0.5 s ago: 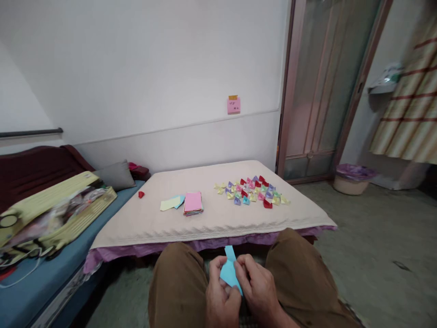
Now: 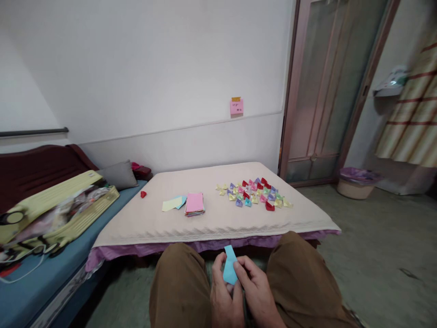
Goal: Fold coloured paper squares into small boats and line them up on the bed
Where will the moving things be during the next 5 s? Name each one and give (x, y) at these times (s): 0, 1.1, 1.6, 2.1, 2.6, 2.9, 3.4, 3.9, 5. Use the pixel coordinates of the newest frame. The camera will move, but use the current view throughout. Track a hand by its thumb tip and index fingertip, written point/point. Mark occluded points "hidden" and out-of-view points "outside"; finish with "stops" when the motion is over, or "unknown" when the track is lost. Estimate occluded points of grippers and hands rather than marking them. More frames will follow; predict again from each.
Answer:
light blue folded paper: (230, 268) (238, 287) (240, 288) (238, 292) (239, 294) (239, 294) (238, 295) (239, 297) (232, 284)
left hand: (235, 276)/(223, 254) (222, 268)/(226, 266) (220, 261)/(229, 264) (227, 269)/(230, 281) (228, 271)/(230, 280) (226, 268)/(231, 280) (223, 270)/(228, 281) (226, 280)/(225, 283) (223, 275)/(227, 278)
right hand: (233, 262)/(232, 271) (237, 273)/(239, 285) (237, 276)/(240, 287) (235, 280)/(238, 291) (236, 282)/(235, 292) (235, 282)/(236, 292) (235, 284)/(237, 294) (234, 286)/(239, 294) (233, 274)/(238, 288)

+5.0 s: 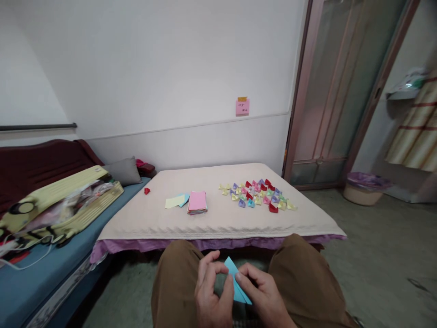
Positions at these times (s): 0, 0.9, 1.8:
right hand: (236, 272)/(241, 287) (236, 274)/(236, 286) (236, 281)/(235, 291)

